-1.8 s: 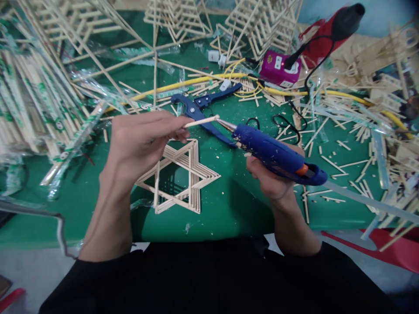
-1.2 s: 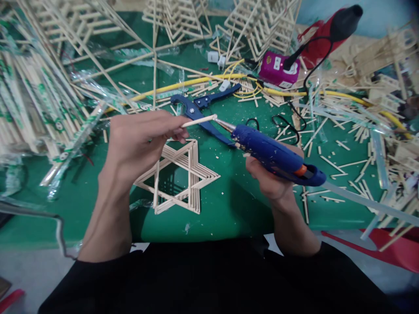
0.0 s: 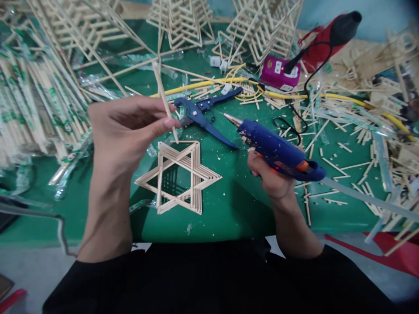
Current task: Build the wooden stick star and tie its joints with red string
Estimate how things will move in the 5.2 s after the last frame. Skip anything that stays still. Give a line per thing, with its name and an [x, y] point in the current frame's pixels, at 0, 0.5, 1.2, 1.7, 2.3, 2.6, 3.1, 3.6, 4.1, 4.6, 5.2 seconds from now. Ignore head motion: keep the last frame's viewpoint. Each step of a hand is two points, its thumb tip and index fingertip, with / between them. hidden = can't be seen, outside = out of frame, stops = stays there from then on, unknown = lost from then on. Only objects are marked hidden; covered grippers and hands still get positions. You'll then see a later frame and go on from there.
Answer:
blue hot glue gun: [269, 154] [257, 160] [252, 165] [254, 164] stops
single wooden stick: [166, 103] [147, 97] [151, 104] [150, 102] stops
left hand: [183, 120]/[170, 108] [170, 107]/[166, 107] [174, 117]/[168, 115] [173, 114]/[165, 115] [168, 115]/[164, 112] [168, 111]/[163, 112] [168, 111]/[164, 112] [163, 109]/[163, 110] [163, 108]/[162, 108] [163, 105]/[162, 106] [172, 107]/[164, 109]

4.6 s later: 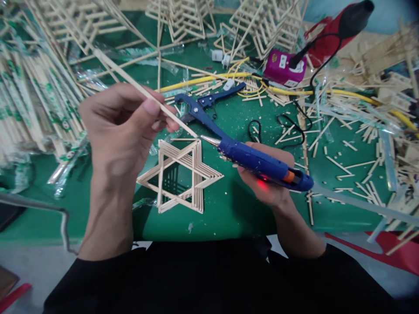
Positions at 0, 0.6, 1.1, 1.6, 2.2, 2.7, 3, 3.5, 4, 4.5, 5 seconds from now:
single wooden stick: [147, 95] [147, 95] [145, 95] [144, 95] [143, 95] [151, 155] [176, 196] [188, 204] [186, 207] [184, 204] [181, 199]
left hand: [163, 101]/[161, 101] [173, 103]/[164, 104] [172, 108]/[162, 105] [169, 106]/[159, 104] [164, 104]/[160, 102] [159, 170]/[149, 164] [176, 193]/[179, 199] [185, 214]/[197, 216] [179, 215]/[181, 217] [177, 208]/[177, 209] [175, 203]/[171, 201]

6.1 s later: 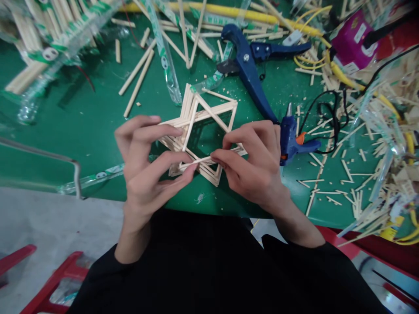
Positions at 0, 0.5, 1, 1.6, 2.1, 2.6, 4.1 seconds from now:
right hand: [217, 148]/[218, 159] [215, 153]/[216, 150] [227, 149]/[228, 147] [228, 147]/[229, 152] [222, 150]/[227, 150] [220, 152]/[231, 151] [226, 156]/[228, 134]

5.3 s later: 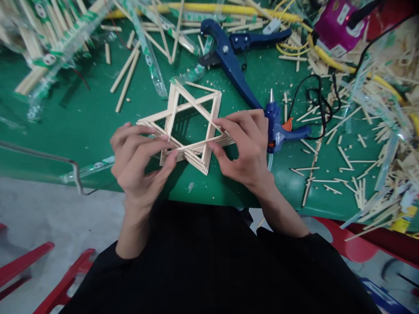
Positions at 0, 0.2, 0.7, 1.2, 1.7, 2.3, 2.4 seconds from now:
left hand: [177, 151]/[174, 142] [177, 152]/[176, 141] [177, 150]/[177, 144] [238, 190]/[255, 192] [298, 184]/[265, 186] [163, 132]/[153, 109] [179, 128]/[161, 87]
right hand: [206, 144]/[209, 123] [204, 144]/[209, 123] [237, 147]/[221, 131] [373, 182]/[282, 180] [302, 170]/[260, 175] [240, 154]/[238, 139] [237, 151]/[236, 138]

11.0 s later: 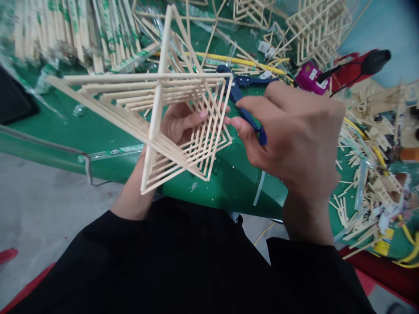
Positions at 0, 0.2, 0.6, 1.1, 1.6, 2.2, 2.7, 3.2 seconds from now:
layered wooden stick star: hidden [176, 114] [180, 115] [179, 116] [179, 118] [165, 111] [173, 115] [174, 117]
right hand: [230, 116]/[239, 125] [235, 148]/[272, 168] [224, 123]/[210, 148] [211, 131]/[204, 143] [221, 119]/[210, 124] [254, 120]/[274, 148] [221, 138]/[235, 141] [241, 136]/[233, 141]

